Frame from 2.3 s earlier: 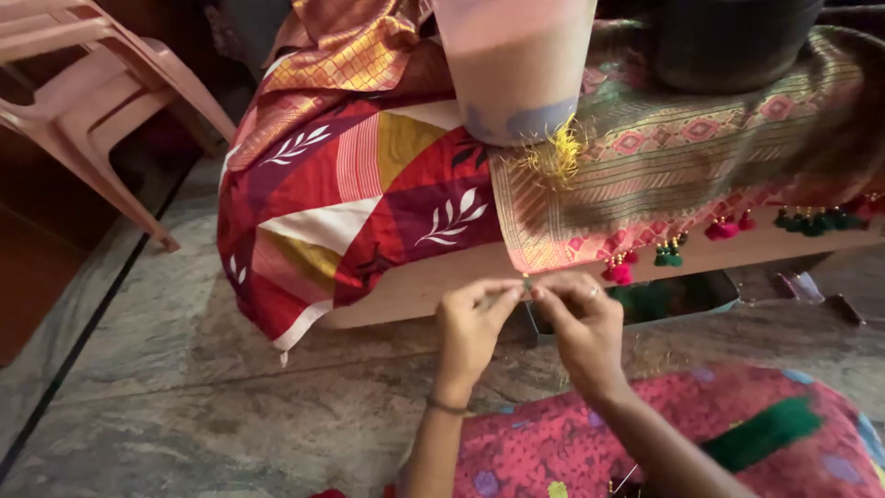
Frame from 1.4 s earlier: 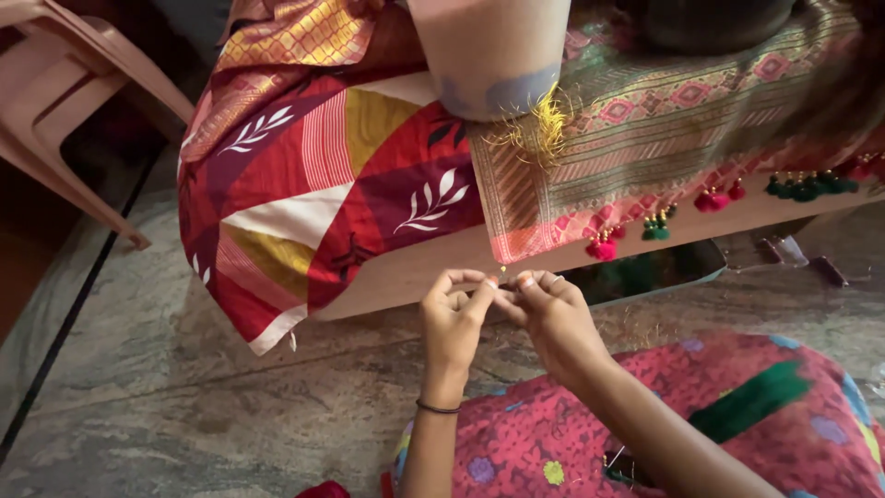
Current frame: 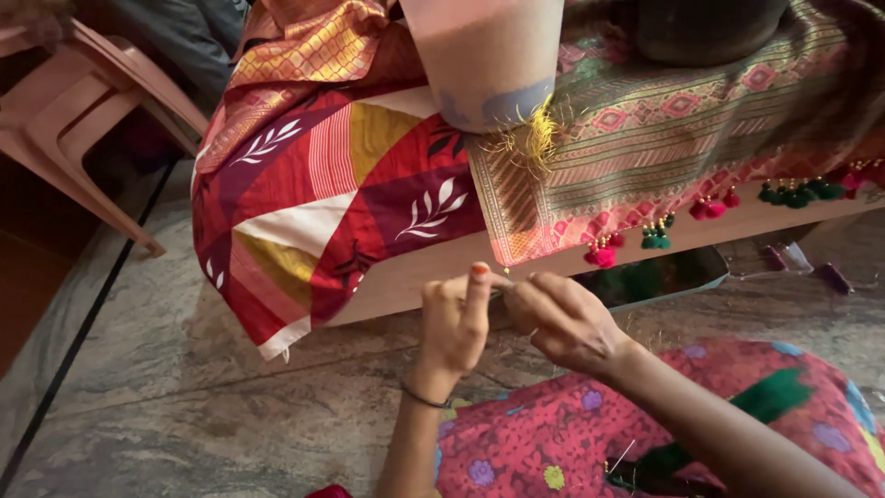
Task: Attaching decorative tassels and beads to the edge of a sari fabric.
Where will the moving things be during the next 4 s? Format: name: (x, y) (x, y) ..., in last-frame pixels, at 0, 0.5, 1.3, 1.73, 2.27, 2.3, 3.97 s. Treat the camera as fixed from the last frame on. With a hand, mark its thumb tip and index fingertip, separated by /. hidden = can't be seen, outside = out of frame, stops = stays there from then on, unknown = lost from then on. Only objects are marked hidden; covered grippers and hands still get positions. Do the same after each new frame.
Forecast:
left hand: (482, 268)/(505, 294) (517, 259)/(511, 275) (502, 265)/(504, 267) (489, 290)/(486, 277) (472, 292)/(471, 299) (474, 294)/(474, 300) (497, 285)/(502, 281)
right hand: (533, 315)/(515, 293) (520, 312)/(512, 285) (521, 280)/(524, 270) (517, 293)/(519, 287) (522, 273)/(514, 277) (521, 272)/(512, 277) outside

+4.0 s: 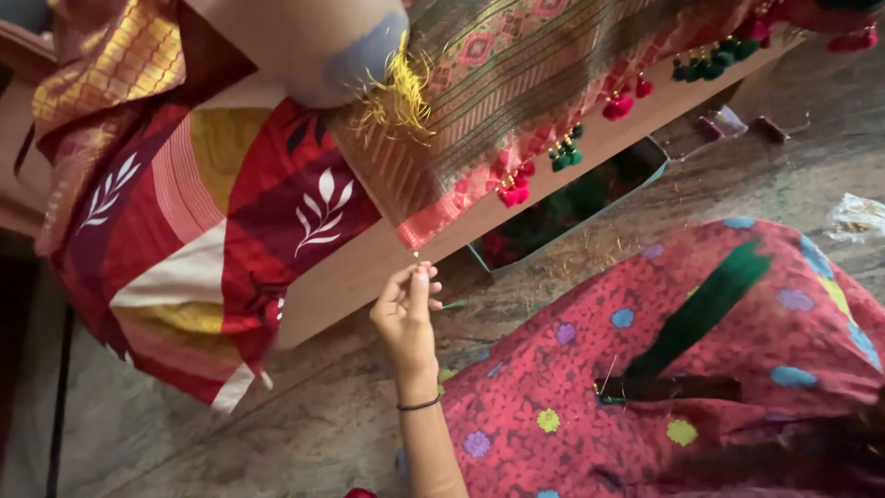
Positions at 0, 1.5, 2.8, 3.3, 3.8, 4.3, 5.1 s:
black-handled metal scissors: hidden (721, 472) (736, 433) stops
sewing needle with green thread: hidden hidden (788, 278) (762, 280) (725, 277) (643, 325) (574, 370)
left hand: (418, 274)/(425, 267) (462, 298)/(466, 309) (576, 368)/(580, 367) (572, 360)/(575, 360) (536, 373)/(530, 373) (545, 392)/(544, 401) (542, 372)/(561, 360)
right hand: (806, 438)/(796, 413) (793, 458)/(781, 449) (821, 244)/(820, 254) (797, 265)/(804, 270) (743, 285)/(737, 282) (664, 330)/(657, 324) (598, 382)/(596, 374)

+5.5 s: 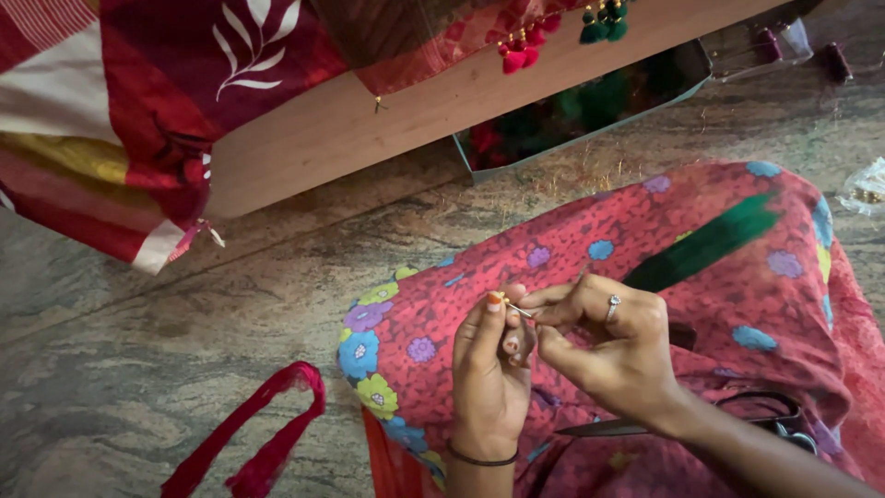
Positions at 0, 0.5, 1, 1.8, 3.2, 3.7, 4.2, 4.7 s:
sewing needle with green thread: (520, 311) (516, 309) (459, 233) (408, 189) (401, 181) (395, 186) hidden hidden
small gold beads: (503, 299) (501, 301) (456, 229) (412, 191) (390, 182) hidden hidden hidden
left hand: (491, 302)/(514, 292) (489, 306)/(515, 292) (380, 209)/(386, 202) (374, 173)/(385, 177) (367, 172)/(383, 172) (376, 177)/(391, 183) (382, 183)/(391, 192) (378, 183)/(386, 190)
right hand: (541, 330)/(542, 319) (536, 326)/(537, 316) (465, 244)/(462, 237) (421, 202)/(420, 196) (419, 196)/(429, 186) (413, 186)/(411, 178) (419, 200)/(414, 195) (414, 200)/(409, 194)

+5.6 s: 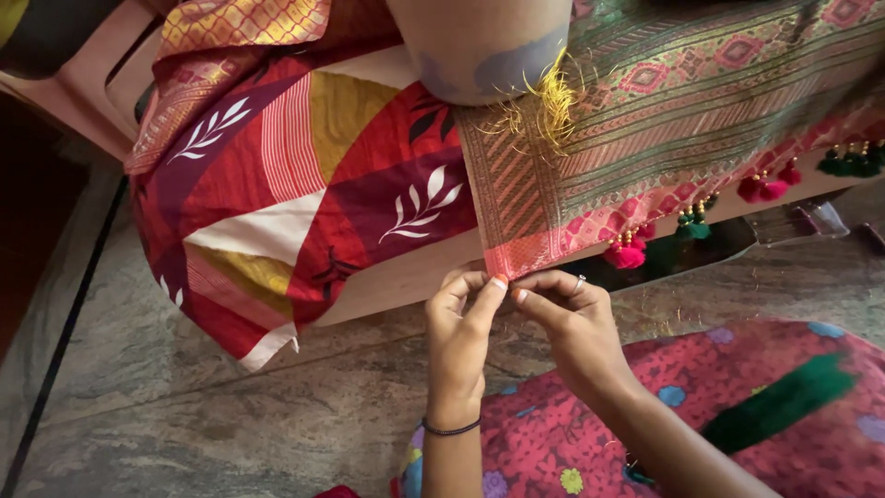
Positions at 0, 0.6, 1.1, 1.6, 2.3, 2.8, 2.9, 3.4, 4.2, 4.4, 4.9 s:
sewing needle with green thread: hidden hidden (516, 279) (504, 389) hidden hidden hidden (541, 337) (525, 342) (523, 348) (520, 360)
small gold beads: hidden hidden hidden hidden hidden hidden hidden (516, 339) (516, 355) (517, 356) (514, 365)
left hand: (497, 281)/(501, 289) (495, 278)/(499, 283) (493, 278)/(499, 276) (496, 313)/(511, 301) (498, 301)/(507, 293) (493, 303)/(502, 295) (492, 303)/(499, 297) (511, 352)/(507, 347) (514, 371)/(505, 366) (515, 372)/(506, 367) (511, 382)/(502, 377)
right hand: (521, 296)/(513, 290) (515, 294)/(509, 288) (529, 284)/(527, 266) (518, 418)/(510, 410) outside outside outside (570, 326)/(560, 323) (552, 326)/(537, 324) (551, 333)/(537, 330) (541, 344)/(531, 343)

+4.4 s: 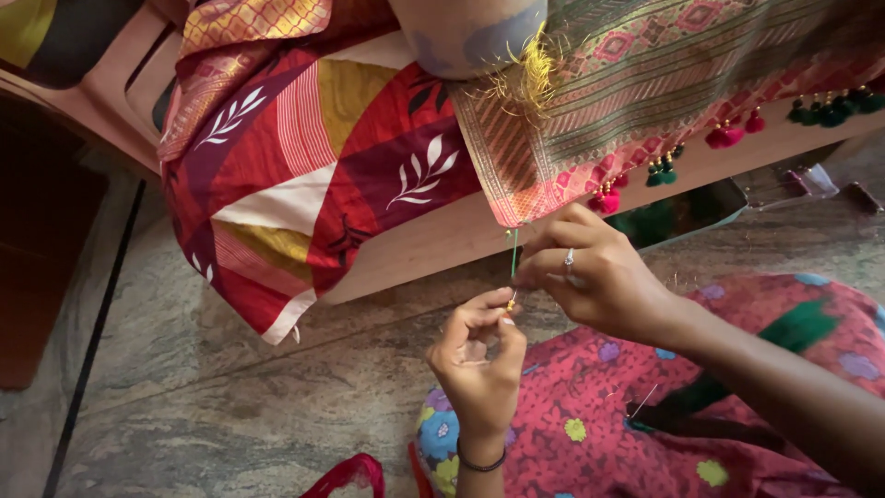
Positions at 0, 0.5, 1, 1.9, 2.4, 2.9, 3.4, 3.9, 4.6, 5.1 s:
sewing needle with green thread: (514, 295) (511, 303) (507, 320) hidden hidden hidden (533, 269) (526, 265) hidden hidden
small gold beads: (510, 306) (507, 313) (506, 284) (506, 244) (510, 237) stops
left hand: (510, 320)/(501, 315) (506, 329)/(498, 324) (500, 326)/(499, 318) (490, 268)/(494, 270) (485, 262)/(490, 285) (494, 228)/(502, 249) (526, 245)/(524, 239) (502, 242)/(508, 243) (484, 258)/(483, 264) (494, 246)/(506, 266)
right hand: (539, 281)/(525, 277) (529, 289)/(520, 287) (526, 365)/(506, 340) (506, 263)/(493, 261) (524, 263)/(524, 253) (528, 287)/(505, 263) (537, 228)/(537, 233) (520, 242)/(518, 233) (527, 251)/(520, 252) (535, 249)/(537, 243)

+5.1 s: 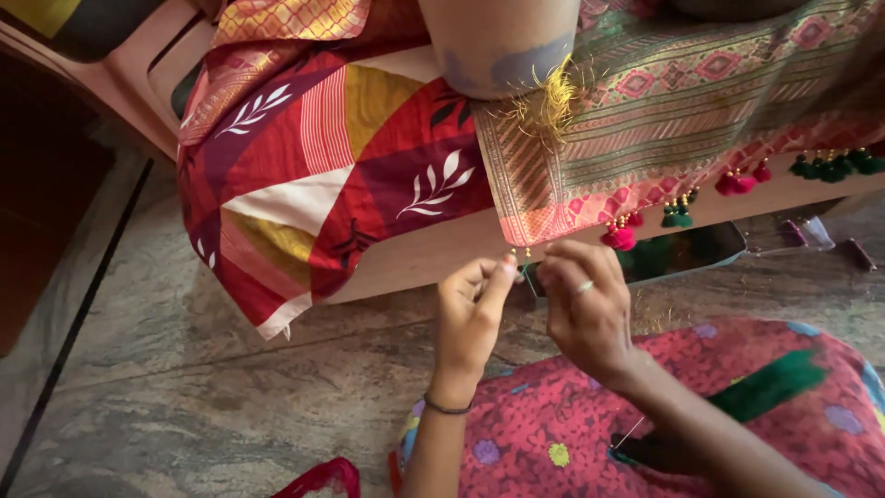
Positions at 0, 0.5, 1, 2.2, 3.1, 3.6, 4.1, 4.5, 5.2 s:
black-handled metal scissors: hidden hidden hidden hidden hidden (738, 408) (655, 319) (664, 334) outside
left hand: (508, 263)/(518, 283) (529, 255)/(525, 264) (530, 258)/(531, 254) (501, 274)/(507, 272) (501, 261)/(502, 263) (503, 277)/(508, 278) (507, 283)/(511, 285) (512, 281)/(516, 286) (656, 350)/(661, 344)

